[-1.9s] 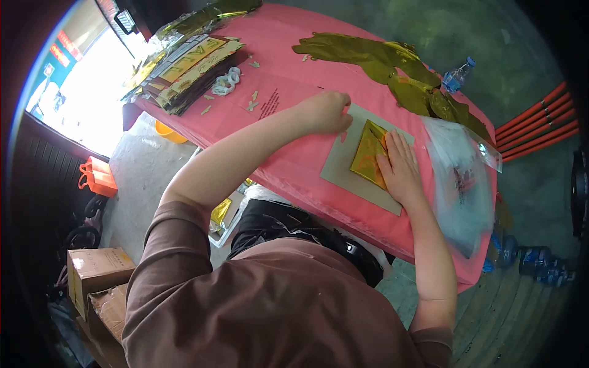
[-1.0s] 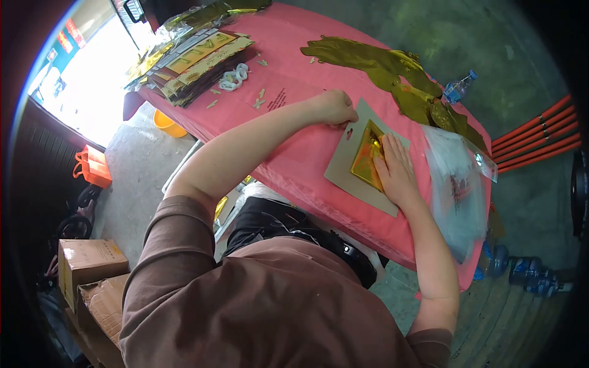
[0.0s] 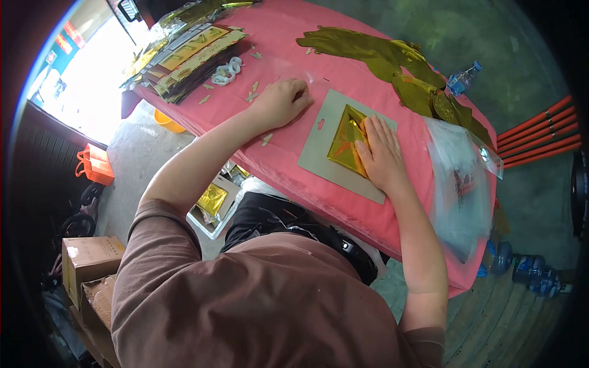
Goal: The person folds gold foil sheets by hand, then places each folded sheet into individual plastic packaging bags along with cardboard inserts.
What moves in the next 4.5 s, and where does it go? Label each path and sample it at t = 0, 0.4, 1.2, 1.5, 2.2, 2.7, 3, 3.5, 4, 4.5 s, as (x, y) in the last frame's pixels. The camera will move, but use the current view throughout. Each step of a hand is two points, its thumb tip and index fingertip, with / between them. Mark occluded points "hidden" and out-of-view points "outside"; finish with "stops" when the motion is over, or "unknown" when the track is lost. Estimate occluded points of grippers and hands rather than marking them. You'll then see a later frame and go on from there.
clear plastic bag with warning text: (279, 98) (280, 100) (284, 106) (289, 110) (296, 114) (299, 110) (302, 115) (298, 115) (299, 117) (300, 112)
left hand: (310, 102)/(301, 99) (314, 109)/(321, 103) (310, 132)/(302, 128) (321, 134)/(313, 132) (339, 122)/(331, 120) (342, 131)/(333, 124) (341, 131)/(334, 125) (337, 132)/(333, 125) stops

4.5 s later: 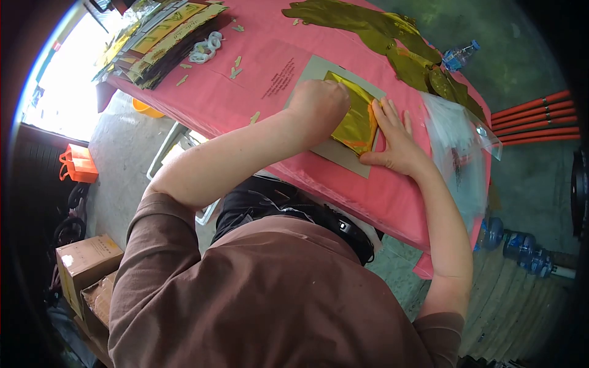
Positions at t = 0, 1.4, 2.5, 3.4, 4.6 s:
folded gold foil sheet: (350, 112) (320, 95) (323, 82) (314, 83) (330, 75)
grey cardboard insert: (337, 114) (311, 97) (317, 81) (311, 81) (326, 75)
clear plastic bag with warning text: (290, 86) (309, 97) (318, 81) (311, 81) (326, 75)
left hand: (326, 108)/(329, 101) (327, 128)/(327, 108) (319, 113)/(323, 100) (325, 153)/(334, 131) (336, 99)/(338, 88)
right hand: (364, 160)/(376, 100) (362, 126)/(367, 100) (356, 132)/(356, 121) (352, 117)/(355, 113) (464, 161)/(466, 162)

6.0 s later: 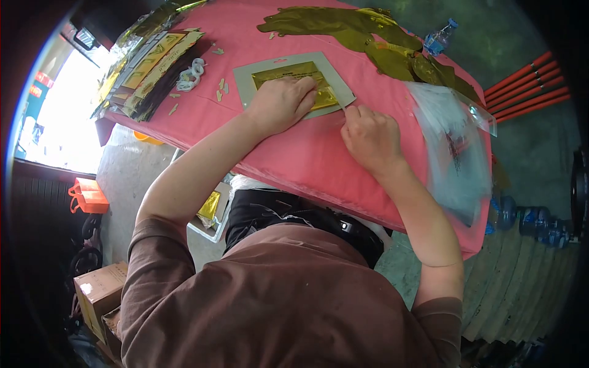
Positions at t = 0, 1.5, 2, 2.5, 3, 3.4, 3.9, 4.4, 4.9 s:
folded gold foil sheet: (296, 86) (298, 89) (293, 93) (291, 93) (295, 91) (318, 107) (307, 118) stops
grey cardboard insert: (294, 87) (292, 91) (290, 93) (287, 92) (291, 90) (313, 105) (304, 115) stops
clear plastic bag with warning text: (294, 87) (292, 91) (290, 93) (287, 92) (291, 90) (313, 105) (304, 115) stops
left hand: (314, 96)/(310, 90) (304, 99)/(304, 94) (286, 104)/(294, 89) unknown
right hand: (350, 122)/(355, 123) (356, 111)/(362, 110) (311, 132)/(314, 124) (299, 134)/(303, 130) (393, 140)/(396, 140) (435, 182)/(439, 182) (402, 183)/(405, 177) (366, 162)/(364, 144) (357, 138)/(365, 142)

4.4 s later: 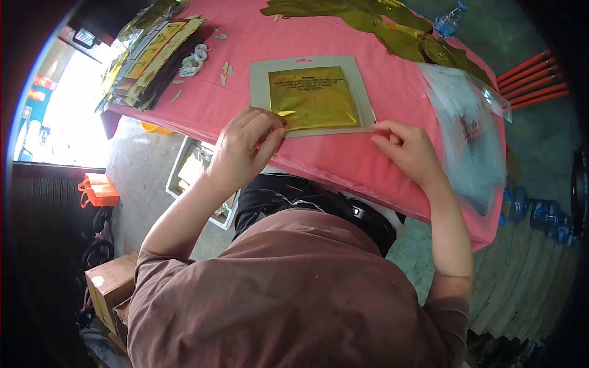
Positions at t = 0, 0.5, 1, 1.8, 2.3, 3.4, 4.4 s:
folded gold foil sheet: (312, 98) (311, 97) (309, 94) (313, 97) (317, 83) (328, 72) (346, 53)
grey cardboard insert: (310, 96) (308, 94) (307, 91) (311, 95) (315, 74) (329, 60) (347, 41)
clear plastic bag with warning text: (310, 96) (308, 94) (307, 91) (311, 95) (315, 74) (329, 60) (347, 41)
left hand: (279, 131)/(279, 130) (281, 129)/(277, 121) (254, 119)/(248, 103) (288, 59)/(282, 54) (305, 20)/(298, 21) (320, 27)/(318, 17) (287, 56)/(295, 51)
right hand: (378, 143)/(376, 124) (368, 118)/(377, 123) (370, 116)/(383, 123) (374, 115)/(383, 123) (377, 109)/(378, 109) (376, 105)/(368, 97) (387, 95)/(382, 88)

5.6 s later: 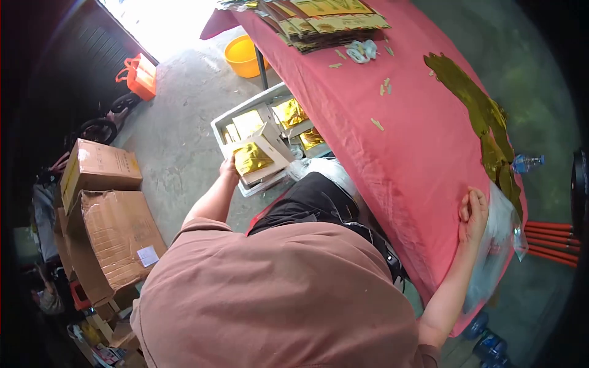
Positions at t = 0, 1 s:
folded gold foil sheet: (251, 159) (285, 154)
grey cardboard insert: (260, 156) (290, 157)
clear plastic bag with warning text: (260, 156) (290, 157)
left hand: (233, 150)/(236, 151) (349, 177)/(347, 176)
right hand: (472, 192)/(469, 188) (447, 155)/(451, 142)

